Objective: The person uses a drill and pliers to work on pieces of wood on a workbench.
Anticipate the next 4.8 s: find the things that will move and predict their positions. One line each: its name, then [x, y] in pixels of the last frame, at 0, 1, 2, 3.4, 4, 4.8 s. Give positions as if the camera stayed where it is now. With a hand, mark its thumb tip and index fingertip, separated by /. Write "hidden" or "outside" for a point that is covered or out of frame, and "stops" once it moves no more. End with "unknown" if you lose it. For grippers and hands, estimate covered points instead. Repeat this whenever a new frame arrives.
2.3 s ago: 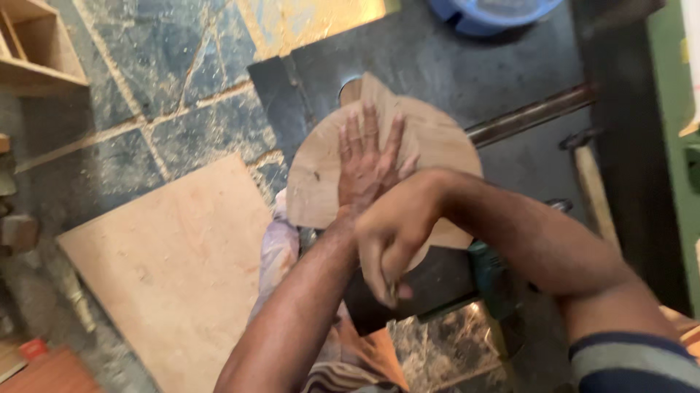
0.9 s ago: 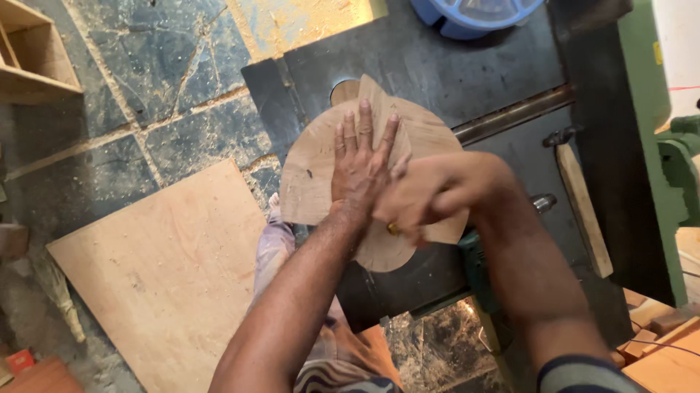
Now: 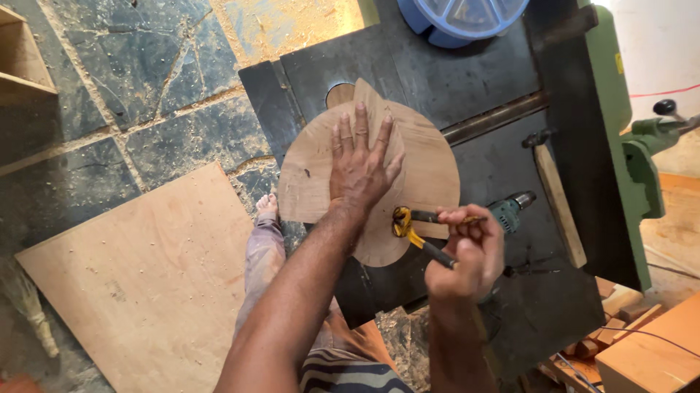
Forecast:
yellow and black pliers: [421, 231] [423, 230] [437, 230] [436, 245] [427, 231] [490, 182]
left hand: [401, 158]/[388, 117] [405, 161]/[395, 122] [411, 165]/[404, 125] [412, 166]/[399, 126] [411, 167]/[400, 133] [407, 170]/[400, 135]
right hand: [466, 243]/[470, 206] [479, 250]/[481, 200] [492, 239]/[482, 227] [470, 252]/[481, 243] [482, 239]/[455, 231] [447, 202]/[449, 168]

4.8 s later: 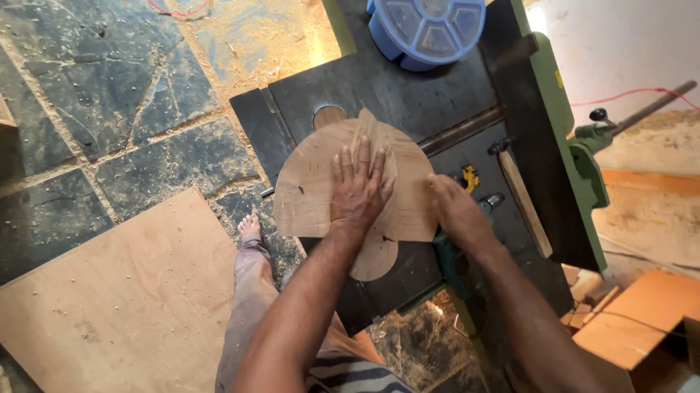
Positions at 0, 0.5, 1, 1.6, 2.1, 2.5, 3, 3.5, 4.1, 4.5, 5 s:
yellow and black pliers: [464, 183] [460, 189] [460, 189] [460, 189] [460, 189] [442, 201] [588, 214] [447, 215] [427, 214] [417, 217] [426, 220]
thin drill bit: [388, 239] [386, 234] [385, 231] [383, 228] [387, 230] [373, 224] [373, 224] [373, 224] hidden hidden hidden
large rounded wooden board: [357, 183] [357, 183] [357, 183] [357, 183] [357, 183] [357, 183] [357, 183] [365, 174] stops
pointed scalloped wooden piece: [371, 196] [371, 196] [371, 196] [371, 196] [371, 196] [357, 191] [358, 188] [386, 180] stops
left hand: [392, 178]/[383, 147] [394, 178]/[384, 146] [393, 182]/[384, 146] [393, 180]/[383, 145] [392, 179]/[382, 143] [380, 182]/[384, 149] [342, 247]/[339, 188] [367, 202]/[357, 176] [377, 178]/[366, 147] stops
right hand: [432, 204]/[431, 173] [386, 239]/[393, 229] [389, 238]/[396, 231] [385, 232]/[395, 232] [403, 232]/[404, 230] [452, 185]/[439, 172] [607, 216]/[612, 190] [452, 216]/[458, 186] [431, 209]/[434, 188] [410, 220]/[393, 219] [435, 229]/[422, 182]

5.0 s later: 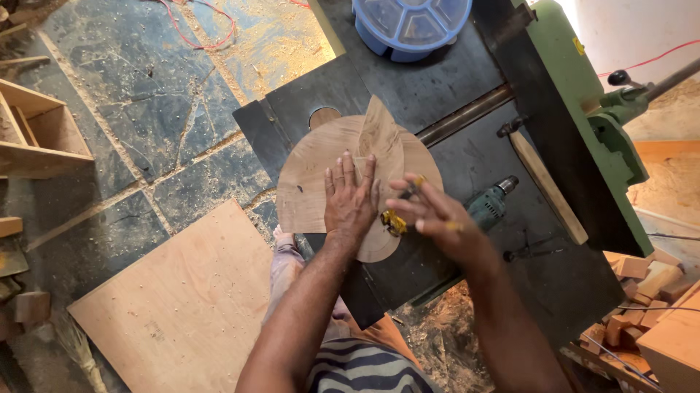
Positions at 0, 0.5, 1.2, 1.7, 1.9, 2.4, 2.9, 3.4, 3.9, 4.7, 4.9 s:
yellow and black pliers: [405, 212] [499, 213] [508, 264] [601, 305] [595, 302] [620, 359] stops
teal electric drill: [482, 211] [482, 211] [482, 211] [482, 211] [482, 211] [467, 210] [464, 326] [458, 363] [471, 389] outside outside
thin drill bit: hidden hidden hidden [396, 199] [383, 202] [399, 215] [417, 232] [439, 252] [456, 254] [489, 255] [495, 253]
left hand: [378, 184]/[371, 155] [374, 179]/[367, 150] [419, 261]/[419, 249] [395, 211]/[395, 211] [384, 228]/[388, 218] [413, 281]/[410, 272] [426, 274]/[423, 271] [450, 282]/[452, 287] [468, 289]/[469, 301] [494, 308]/[506, 312] [504, 334]/[517, 304]
right hand: [424, 222]/[410, 179] [514, 175]/[494, 176] [479, 239]/[487, 225] [505, 276]/[523, 245] [501, 282]/[512, 248] [443, 177]/[469, 180] [419, 293]/[453, 263] [402, 327]/[441, 295] [404, 342]/[443, 298] [427, 368]/[471, 311] [447, 378]/[486, 307]

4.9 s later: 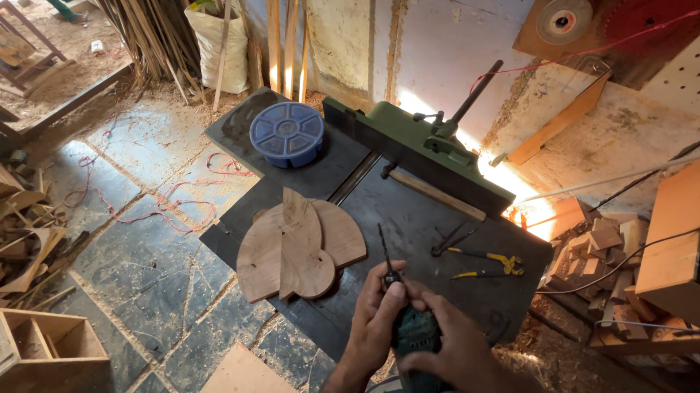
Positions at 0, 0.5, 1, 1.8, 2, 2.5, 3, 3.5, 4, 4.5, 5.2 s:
teal electric drill: [416, 333] [413, 341] [412, 341] [423, 341] [422, 341] [415, 337] [407, 334] [408, 344] [411, 347] stops
thin drill bit: [384, 245] [383, 235] [392, 243] [404, 259] [400, 259] [392, 253] [375, 250] [372, 262] [385, 265] [390, 269] [381, 266]
left hand: [398, 285]/[405, 265] [397, 283]/[413, 276] [395, 287]/[417, 276] [413, 295]/[420, 282] [406, 292]/[421, 285] [392, 280]/[400, 272] [361, 271]/[395, 267] [404, 291]/[391, 283] [415, 295]/[403, 286] [415, 297]/[404, 288] [411, 292]/[401, 286]
right hand: [405, 358]/[414, 292] [393, 248]/[380, 258] [398, 253]/[387, 270] [415, 246]/[399, 244] [430, 239]/[410, 244] [443, 340]/[430, 337] [448, 374]/[429, 323] [449, 366]/[427, 319] [442, 362]/[435, 330] [448, 370]/[436, 328] [457, 372]/[431, 325]

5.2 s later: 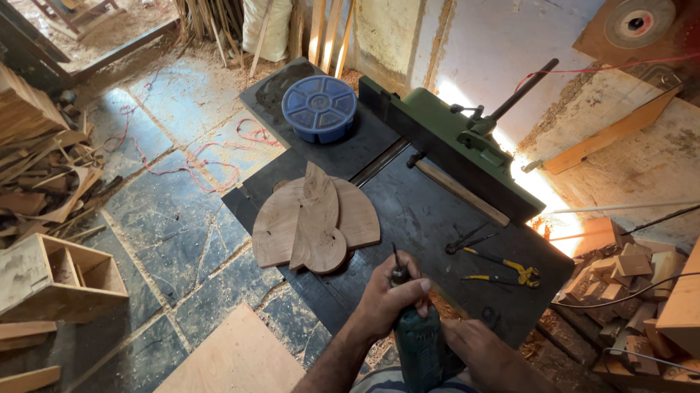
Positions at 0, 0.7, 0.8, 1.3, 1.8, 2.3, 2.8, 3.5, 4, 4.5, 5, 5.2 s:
thin drill bit: [396, 254] [408, 265] [408, 266] [399, 255] [399, 258] [407, 265] [406, 262] [409, 266] [403, 261] [396, 255] [396, 256] [393, 248]
left hand: [425, 283]/[415, 276] [437, 287]/[425, 276] [437, 286]/[425, 275] [430, 281]/[418, 272] [431, 284]/[417, 277] [434, 287]/[423, 278] [436, 292]/[426, 282] [439, 293]/[431, 287] [435, 285]/[423, 274] [422, 291]/[425, 299] [425, 292]/[424, 300] [423, 279]/[422, 288]
right hand: [458, 372]/[438, 322] [466, 364]/[447, 333] [461, 369]/[446, 333] [458, 384]/[443, 331] [452, 378]/[445, 337] [452, 375]/[445, 331] [452, 386]/[444, 338] [460, 382]/[451, 339] [457, 370]/[447, 334] [465, 379]/[443, 334] [463, 371]/[447, 332] [467, 359]/[448, 320]

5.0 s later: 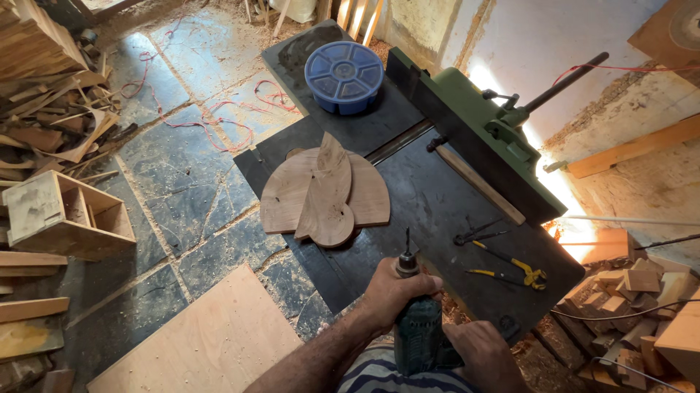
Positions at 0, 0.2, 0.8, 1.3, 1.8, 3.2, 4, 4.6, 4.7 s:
teal electric drill: [418, 330] [419, 320] [442, 296] [414, 314] [413, 300] [381, 270] [386, 276] [424, 309] [416, 307]
thin drill bit: [408, 240] [406, 232] [391, 240] [370, 259] [370, 255] [347, 256] [351, 265] [371, 281] [368, 279]
large rounded wooden board: [325, 191] [325, 191] [325, 191] [336, 193] [337, 200] [340, 221] stops
pointed scalloped wooden piece: [327, 193] [327, 193] [333, 187] [340, 192] [343, 206] [350, 234] stops
left hand: [436, 282]/[433, 289] [435, 268]/[433, 277] [347, 204]/[331, 197] [359, 197]/[345, 165] [368, 204]/[351, 174] [380, 209]/[367, 184] stops
right hand: [453, 360]/[444, 322] [458, 350]/[448, 311] [456, 342]/[466, 293] [410, 334]/[444, 325] [407, 326]/[440, 298] [384, 295]/[396, 256] [385, 297]/[406, 270] [433, 348]/[449, 307] [423, 343]/[438, 299]

